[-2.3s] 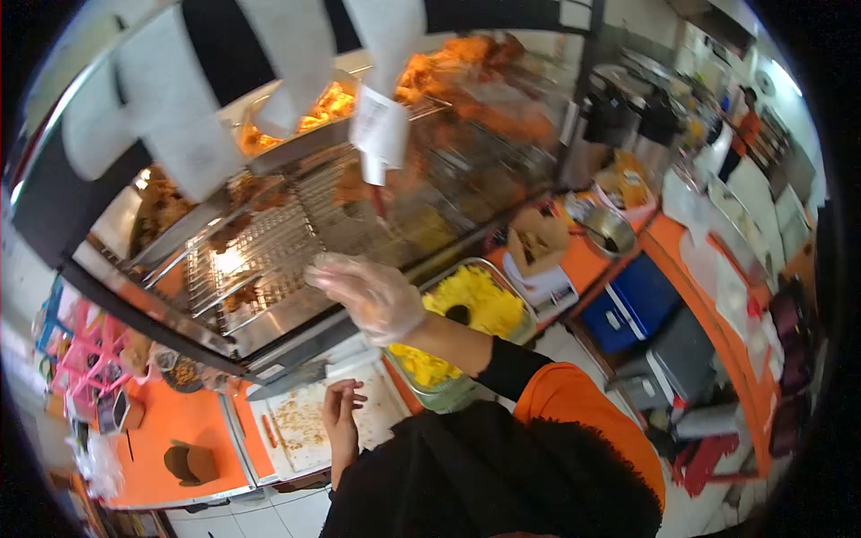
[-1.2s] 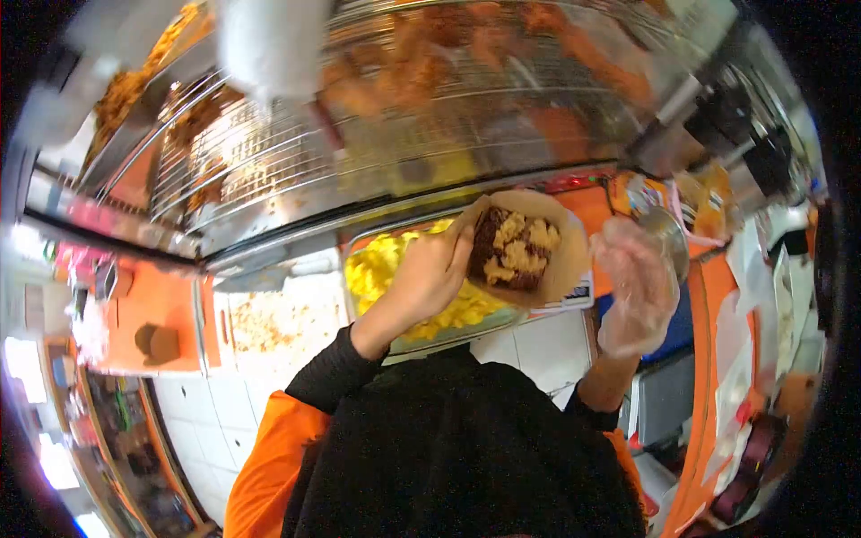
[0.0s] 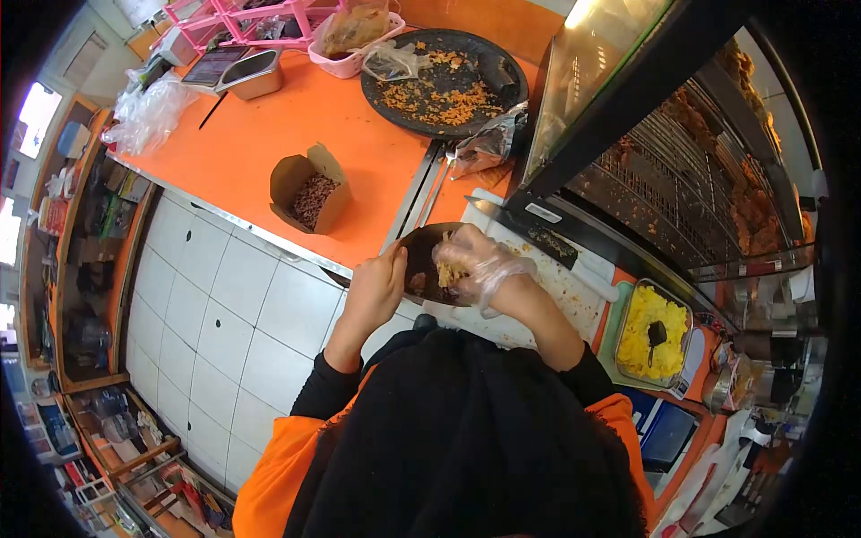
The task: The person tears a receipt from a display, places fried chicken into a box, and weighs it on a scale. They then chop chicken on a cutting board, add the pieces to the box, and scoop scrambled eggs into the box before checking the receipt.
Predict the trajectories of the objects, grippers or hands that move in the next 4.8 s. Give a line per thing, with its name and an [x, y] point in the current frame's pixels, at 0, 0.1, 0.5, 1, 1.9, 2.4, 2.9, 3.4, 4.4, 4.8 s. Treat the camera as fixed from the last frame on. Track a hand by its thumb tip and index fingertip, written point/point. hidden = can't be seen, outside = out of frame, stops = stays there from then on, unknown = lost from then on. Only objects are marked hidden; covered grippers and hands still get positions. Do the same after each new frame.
brown paper takeaway box of red rice: [430, 264] [431, 260] [421, 245] [410, 239] [380, 204] stops
large knife with white handle: [549, 246] [549, 246] [549, 246] [549, 246] [549, 246] [527, 269] [514, 273] [520, 266] [510, 283] [513, 278]
handful of fried chicken pieces: [449, 264] [463, 260] [516, 276] [529, 276] stops
left hand: [402, 251]/[403, 250] [398, 248]/[399, 247] [378, 242]/[380, 240] [375, 237]/[379, 244] [485, 266]/[482, 253] [544, 214]/[531, 215] [531, 214]/[513, 220] [535, 210]/[513, 218] [525, 228]/[505, 236] [528, 219]/[508, 227]
right hand: [459, 284]/[441, 259] [470, 273]/[456, 247] [527, 286]/[517, 259] [406, 267]/[403, 258] [579, 282]/[586, 265] [562, 299]/[575, 294] [551, 295]/[564, 289] [559, 290]/[574, 290] [537, 313]/[555, 304] [544, 311]/[555, 305]

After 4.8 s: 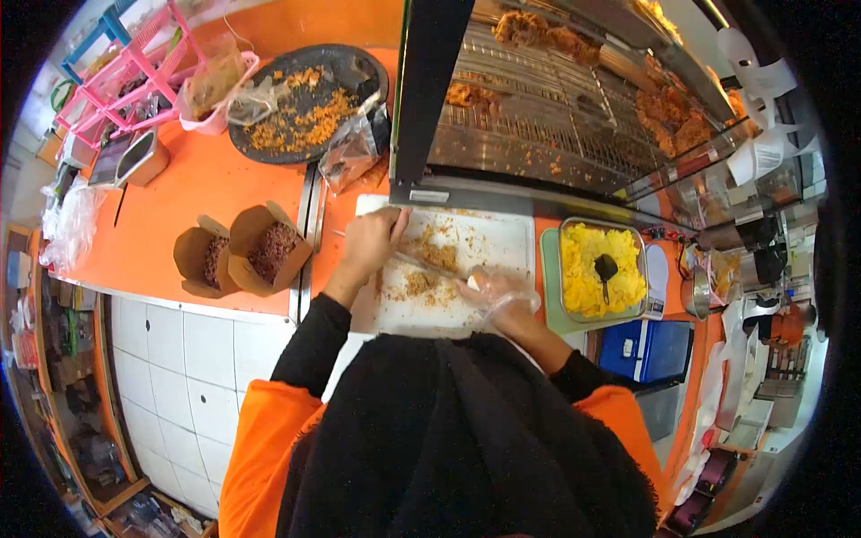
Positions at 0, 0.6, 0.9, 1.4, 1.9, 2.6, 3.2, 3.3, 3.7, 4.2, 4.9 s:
large knife with white handle: [430, 266] [432, 266] [431, 261] [431, 270] [429, 267] [422, 276] [429, 275] [427, 273] [443, 241] [450, 218] [450, 218]
handful of fried chicken pieces: [430, 265] [430, 265] [430, 265] [430, 265] [430, 265] [430, 265] [430, 265] [430, 265] [430, 265] [423, 267] [281, 223]
left hand: [408, 209]/[394, 225] [408, 213]/[394, 229] [404, 211]/[392, 226] [409, 216]/[394, 231] [409, 207]/[392, 222] [405, 220]/[392, 231] [406, 221]/[393, 235] [404, 219]/[390, 231] [368, 194]/[364, 213] [307, 278]/[320, 301] [242, 312]/[263, 325]
right hand: [465, 291]/[477, 281] [462, 287]/[478, 273] [461, 282]/[477, 272] [467, 290]/[473, 273] [456, 299]/[471, 289] [456, 307]/[453, 289] [459, 297]/[473, 286] [453, 297]/[464, 284] [469, 263]/[490, 251] [406, 289]/[414, 236] [268, 250]/[274, 233]

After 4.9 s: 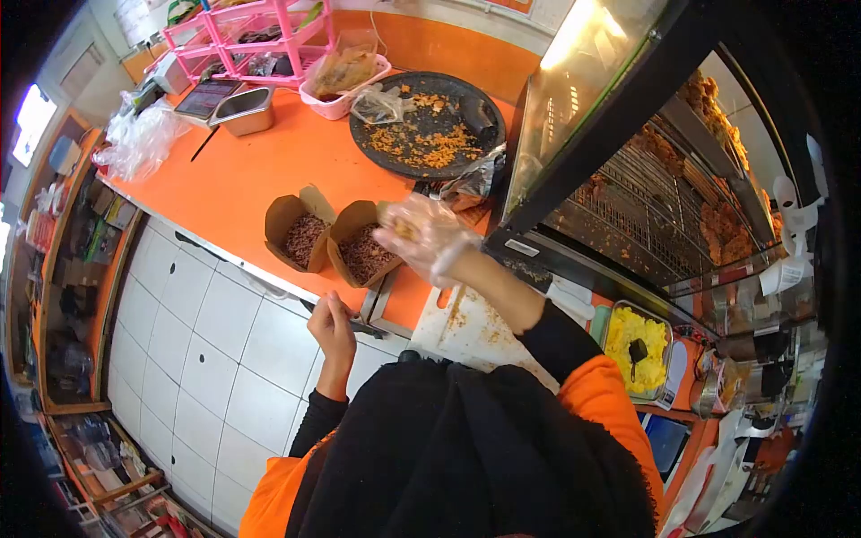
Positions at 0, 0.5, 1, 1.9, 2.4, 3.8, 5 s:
brown paper takeaway box of red rice: [299, 230] [299, 229] [397, 258] [698, 366] stops
handful of fried chicken pieces: [400, 226] [371, 246] stops
left hand: [329, 293]/[343, 312] [274, 240]/[282, 241] [363, 254]/[361, 241] [699, 362]/[691, 351] [676, 410]/[679, 395] [558, 379]/[562, 374] [525, 342]/[530, 341]
right hand: [388, 245]/[396, 232] [380, 215]/[369, 209] [569, 334]/[559, 300] [705, 376]/[704, 371] [692, 418]/[691, 415] [745, 178]/[747, 166] [733, 135]/[735, 129]

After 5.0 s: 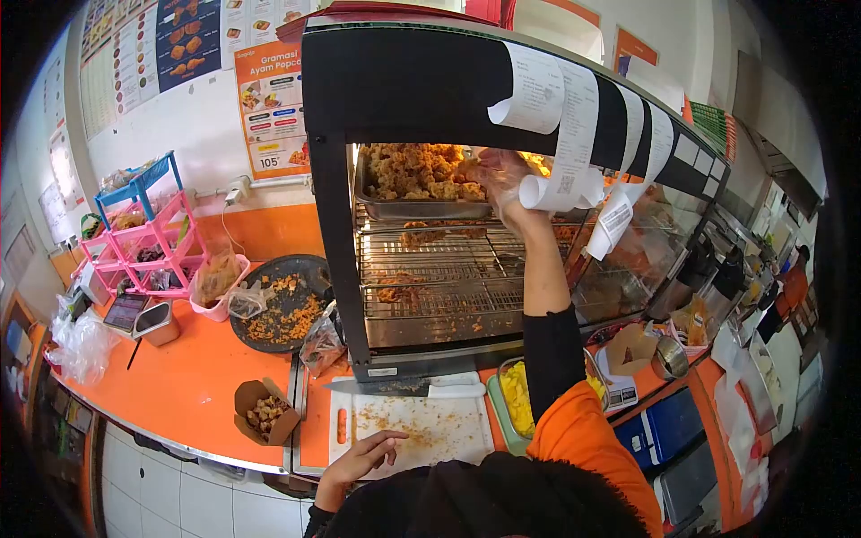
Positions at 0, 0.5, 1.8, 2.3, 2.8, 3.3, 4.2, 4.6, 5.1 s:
handful of fried chicken pieces: hidden hidden hidden hidden hidden hidden [588, 359] [663, 319] [655, 332]
left hand: [393, 440]/[407, 437] [435, 338]/[442, 325] outside [395, 528]/[412, 518] [441, 508]/[450, 492] [481, 514]/[508, 494] [473, 421]/[466, 417] unknown
right hand: [478, 172]/[480, 164] [481, 163]/[475, 162] [518, 151]/[524, 149] [516, 152]/[520, 149] [513, 152]/[516, 148] [494, 162]/[495, 158] [566, 364]/[568, 350] [648, 319]/[646, 317] [648, 324]/[647, 321]

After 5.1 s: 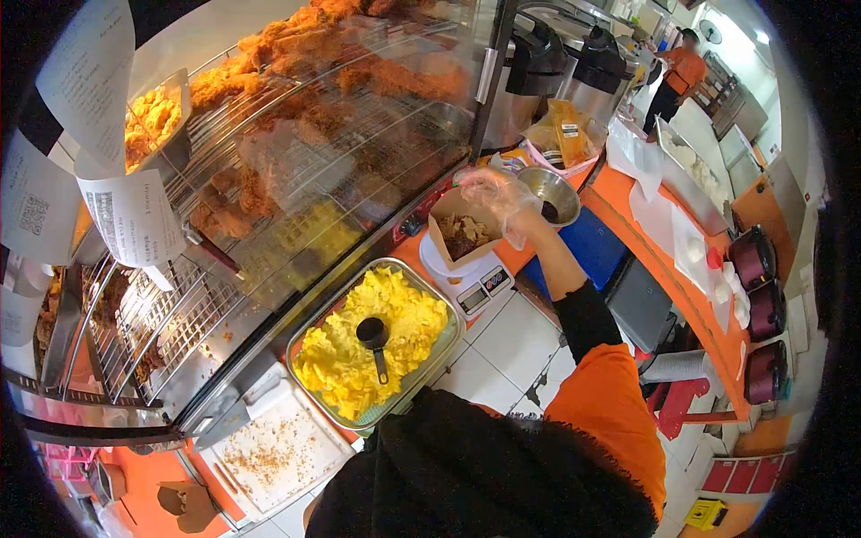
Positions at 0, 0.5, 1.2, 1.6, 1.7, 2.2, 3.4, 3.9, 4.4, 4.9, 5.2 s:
brown paper takeaway box of red rice: [465, 227] [465, 227] [465, 227] [465, 227] [465, 227] [465, 227] [209, 511] [199, 531] stops
handful of fried chicken pieces: [468, 227] [459, 236] [459, 236] [459, 236] [459, 236] [459, 236] [210, 512] [198, 533] [198, 531] [201, 523] [186, 503]
right hand: [468, 193]/[465, 186] [474, 196]/[470, 184] [474, 200]/[471, 196] [468, 233]/[482, 229] [467, 237]/[481, 230] [486, 223]/[486, 220] [76, 329]/[83, 289] [119, 211]/[113, 182] [168, 505]/[164, 499] [216, 521]/[204, 510] [204, 497]/[189, 490]

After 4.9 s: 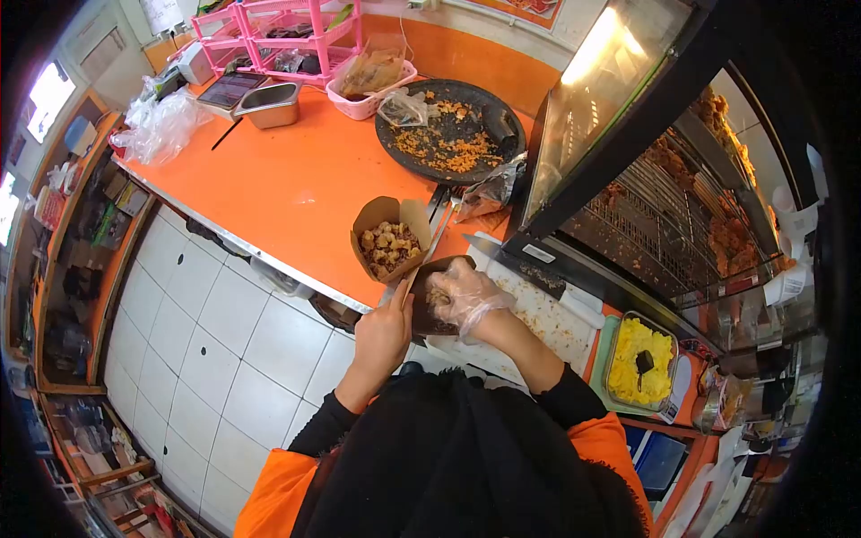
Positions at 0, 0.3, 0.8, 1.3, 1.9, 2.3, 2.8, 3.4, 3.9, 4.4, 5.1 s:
brown paper takeaway box of red rice: [433, 296] [446, 297] [451, 302] [451, 306] [461, 311] [460, 308] [435, 292] [411, 253] [420, 256] stops
large knife with white handle: [541, 280] [541, 280] [541, 280] [541, 280] [541, 280] [541, 280] [541, 280] [541, 280] [537, 282] [528, 302] [519, 300]
handful of fried chicken pieces: [440, 293] [528, 287] [512, 292] [494, 297] [541, 303] [541, 303] [544, 305] [526, 317] stops
left hand: [411, 301]/[403, 284] [411, 299]/[403, 282] [423, 299]/[418, 280] [422, 304]/[417, 284] [431, 307]/[424, 283] [432, 304]/[427, 282] [398, 287]/[394, 289] [389, 280]/[370, 271] [504, 292]/[502, 278] [524, 248]/[517, 246] [508, 242]/[496, 250]
right hand: [437, 308]/[435, 283] [517, 298]/[521, 277] [485, 300]/[482, 284] [493, 301]/[498, 287] [470, 329]/[478, 308] [469, 328]/[476, 307] [538, 317]/[553, 292] [526, 334]/[535, 297] [565, 324]/[567, 305] [563, 328]/[567, 320] [563, 325]/[557, 313]

